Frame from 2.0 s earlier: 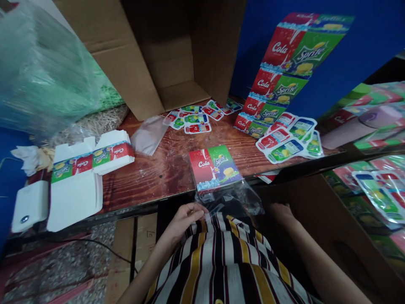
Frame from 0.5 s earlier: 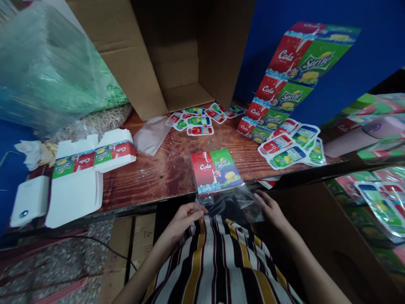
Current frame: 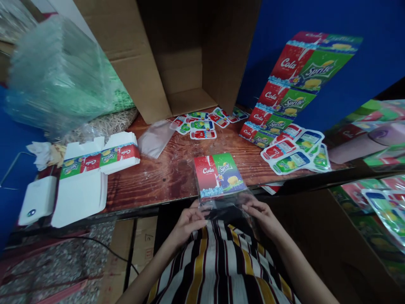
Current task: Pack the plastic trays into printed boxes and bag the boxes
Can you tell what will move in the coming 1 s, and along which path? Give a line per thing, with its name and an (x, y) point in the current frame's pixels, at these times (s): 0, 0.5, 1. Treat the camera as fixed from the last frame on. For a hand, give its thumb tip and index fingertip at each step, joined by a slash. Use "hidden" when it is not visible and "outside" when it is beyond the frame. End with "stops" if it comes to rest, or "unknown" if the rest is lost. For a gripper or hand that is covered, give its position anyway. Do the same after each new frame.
Cola/Sprite box in clear plastic bag: (219, 177) (210, 152) (205, 141)
left hand: (206, 222)/(203, 225) (192, 169)/(190, 173) (184, 147)/(182, 152)
right hand: (243, 207)/(244, 213) (239, 161)/(241, 165) (227, 144)/(227, 149)

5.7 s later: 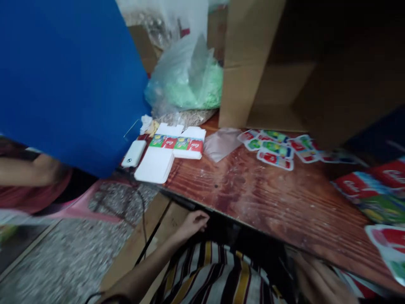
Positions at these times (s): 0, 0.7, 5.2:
left hand: (213, 219)/(212, 221) (236, 197)/(224, 208) (239, 225)/(238, 210)

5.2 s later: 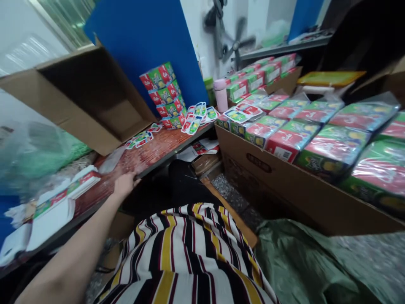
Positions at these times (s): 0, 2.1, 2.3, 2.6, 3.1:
left hand: (140, 178)/(137, 174) (139, 179)/(138, 176) (140, 178)/(139, 177) (140, 178)/(141, 177) (141, 180)/(145, 179)

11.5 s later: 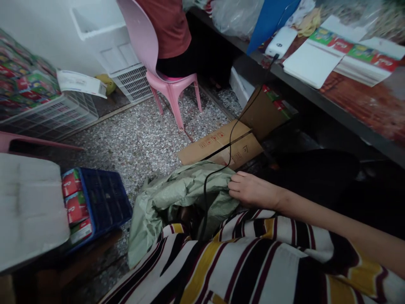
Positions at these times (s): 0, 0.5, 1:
olive green plastic sack: (177, 203) (183, 215) (202, 211)
right hand: (232, 196)/(236, 197) (238, 194)/(237, 191) (264, 191)/(244, 173)

